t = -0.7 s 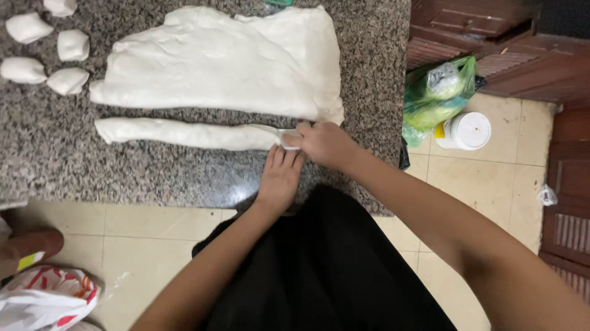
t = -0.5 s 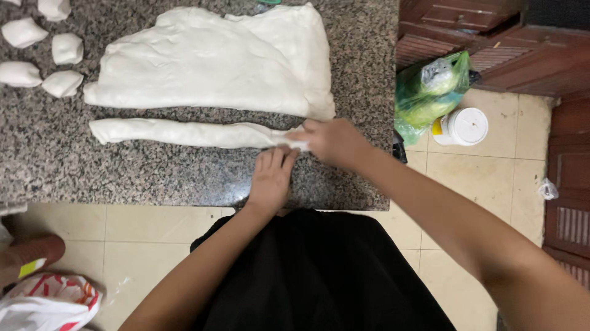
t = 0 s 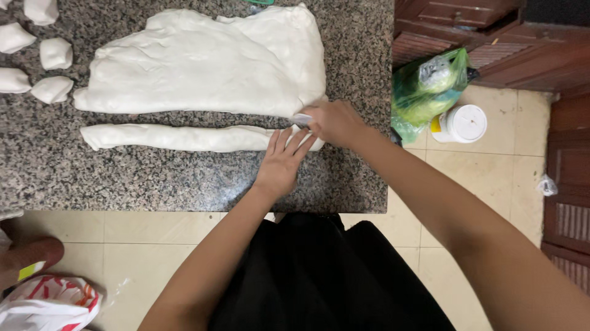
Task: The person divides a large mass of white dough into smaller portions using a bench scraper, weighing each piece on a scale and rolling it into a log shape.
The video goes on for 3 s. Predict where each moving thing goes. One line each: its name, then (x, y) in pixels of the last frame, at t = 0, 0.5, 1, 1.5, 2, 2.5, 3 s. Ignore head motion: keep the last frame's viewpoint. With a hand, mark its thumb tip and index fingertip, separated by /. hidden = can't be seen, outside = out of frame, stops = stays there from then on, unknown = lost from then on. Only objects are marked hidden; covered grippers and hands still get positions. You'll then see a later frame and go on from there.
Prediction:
long strip of white dough: (203, 139) (191, 142) (198, 137) (143, 148) (138, 156) (155, 152) (160, 149)
white plastic bench scraper: (303, 119) (276, 81) (276, 68) stops
left hand: (290, 171)/(311, 136) (227, 171)/(226, 133) (146, 149)/(154, 120) (44, 160)/(64, 132) (191, 178)/(191, 138) (235, 171)/(245, 133) (270, 177)/(280, 138)
right hand: (310, 125)/(298, 119) (276, 92)/(265, 67) (255, 154)/(269, 126) (227, 167)/(238, 128) (258, 165)/(260, 123) (281, 154)/(297, 129) (287, 88)/(309, 94)

